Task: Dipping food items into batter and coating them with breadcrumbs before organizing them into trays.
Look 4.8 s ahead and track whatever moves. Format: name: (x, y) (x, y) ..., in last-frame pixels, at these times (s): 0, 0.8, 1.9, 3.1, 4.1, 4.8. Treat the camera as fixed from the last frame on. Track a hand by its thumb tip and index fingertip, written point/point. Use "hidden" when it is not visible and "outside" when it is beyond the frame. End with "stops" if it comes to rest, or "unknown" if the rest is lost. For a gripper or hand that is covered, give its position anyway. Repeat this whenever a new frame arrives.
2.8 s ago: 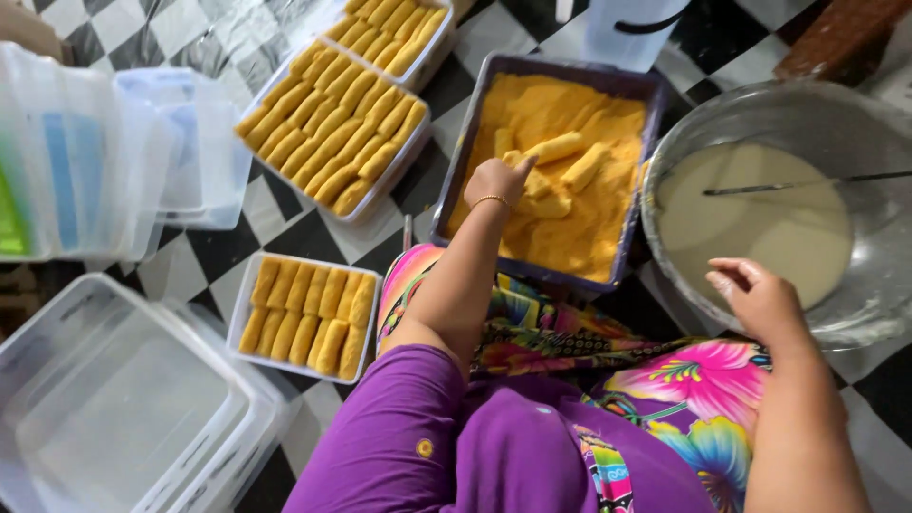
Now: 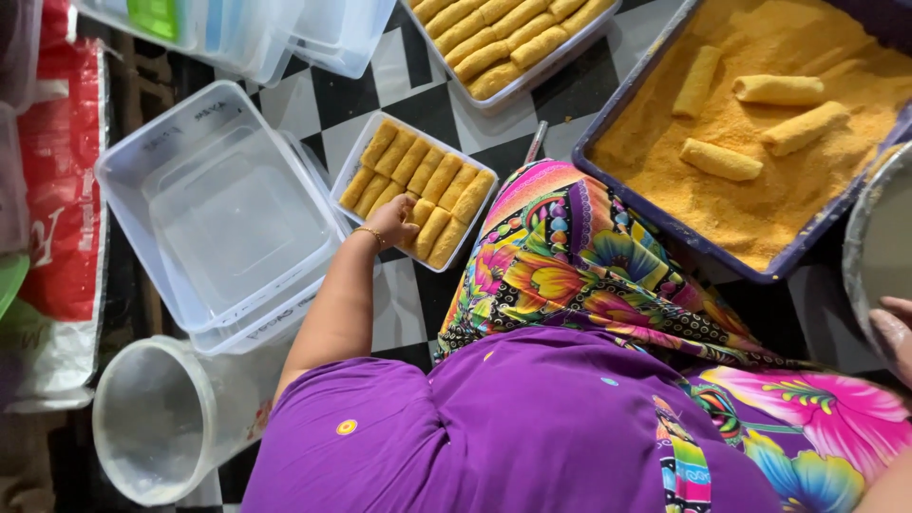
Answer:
breaded roll: (416, 218) (405, 238) stops
breaded roll: (721, 160) (681, 184) (467, 142) (391, 229) stops
breaded roll: (697, 81) (697, 81) (697, 81) (665, 89) (500, 119) (365, 205)
left hand: (413, 233)/(413, 206) (668, 199)/(673, 167) (476, 161)/(479, 124) (667, 93)/(651, 87) (492, 120)/(490, 90) (368, 208)/(369, 196)
right hand: (880, 319)/(885, 303) (845, 318)/(853, 302) (845, 308)/(849, 293) (845, 328)/(854, 316) (836, 326)/(842, 314) (844, 314)/(846, 299)

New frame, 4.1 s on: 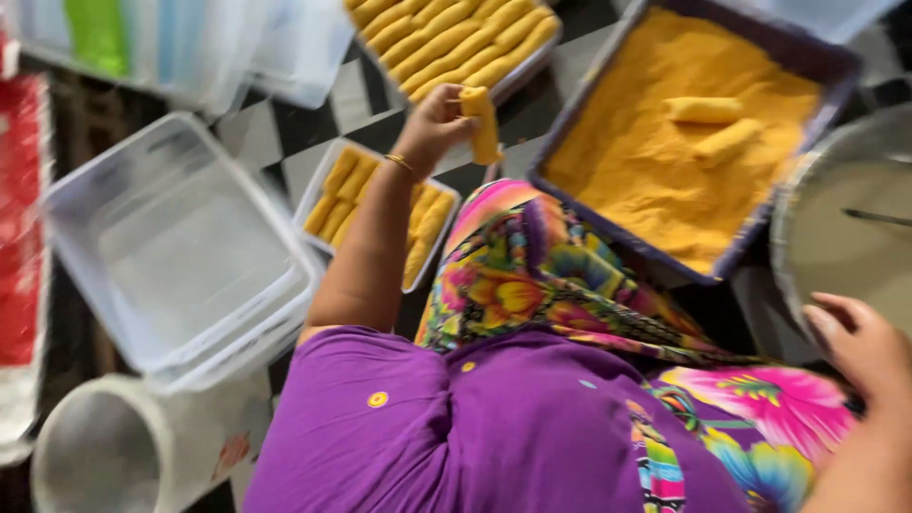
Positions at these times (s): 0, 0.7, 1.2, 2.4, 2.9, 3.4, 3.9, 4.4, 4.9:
breaded roll: (482, 124) (351, 215) hidden hidden (342, 213) hidden hidden hidden hidden
breaded roll: (704, 110) (704, 110) (704, 110) (641, 123) (343, 164) stops
breaded roll: (728, 141) (728, 141) (728, 141) (728, 141) (728, 141) (728, 141) (728, 141) (697, 151) (602, 113)
left hand: (473, 126)/(471, 96) (353, 218)/(354, 206) (503, 146)/(516, 123) (632, 146)/(640, 117) (341, 182)/(337, 167) (343, 212)/(339, 207) (691, 140)/(695, 138) (687, 174)/(705, 140) (613, 137)/(611, 105)

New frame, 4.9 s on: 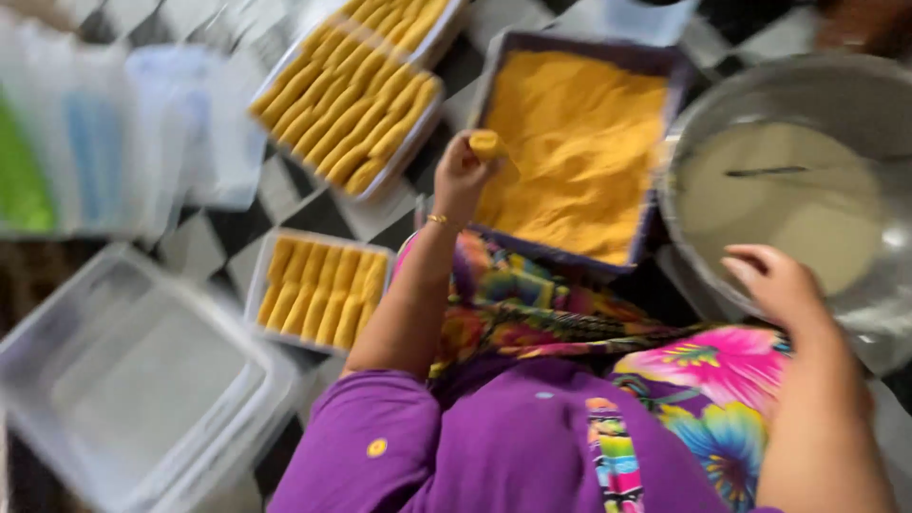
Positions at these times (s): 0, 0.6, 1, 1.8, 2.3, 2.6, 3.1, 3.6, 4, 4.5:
breaded roll: (486, 145) (353, 261) (356, 258) (345, 266) hidden hidden hidden hidden hidden hidden
left hand: (500, 164)/(489, 137) (355, 264)/(343, 249) (354, 261)/(346, 245) (265, 292)/(263, 285) (310, 252)/(291, 231) (544, 224)/(544, 196) (580, 258)/(576, 234) (591, 273)/(582, 227) (592, 274)/(583, 209) (595, 260)/(578, 205)
right hand: (733, 268)/(734, 256) (736, 271)/(740, 258) (731, 269)/(733, 257) (723, 268)/(728, 255) (697, 270)/(702, 258) (700, 270)/(703, 256) (690, 264)/(693, 254) stops

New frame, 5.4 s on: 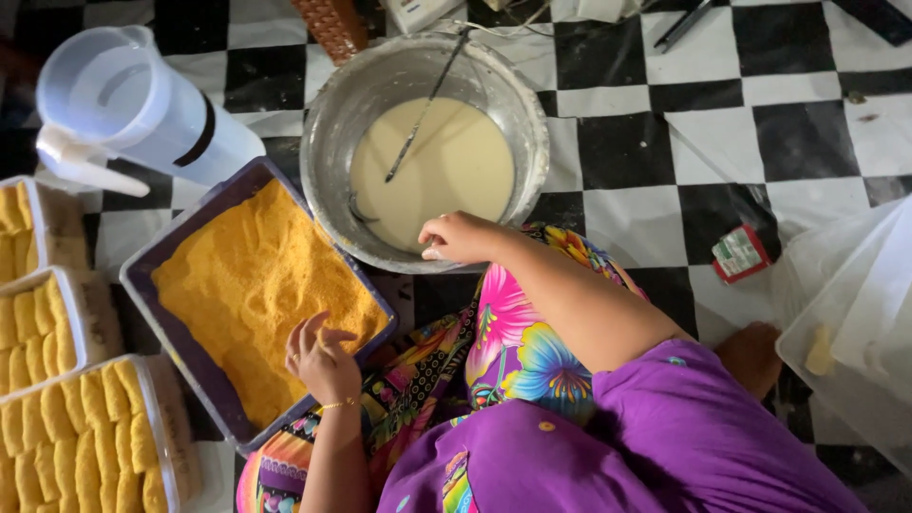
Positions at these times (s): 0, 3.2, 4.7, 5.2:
large clear plastic container: (876, 313) outside (909, 245) (909, 245)
left hand: (323, 327)/(356, 343) (226, 316)/(211, 296) unknown
right hand: (426, 258)/(425, 245) outside (759, 155)/(775, 142) outside

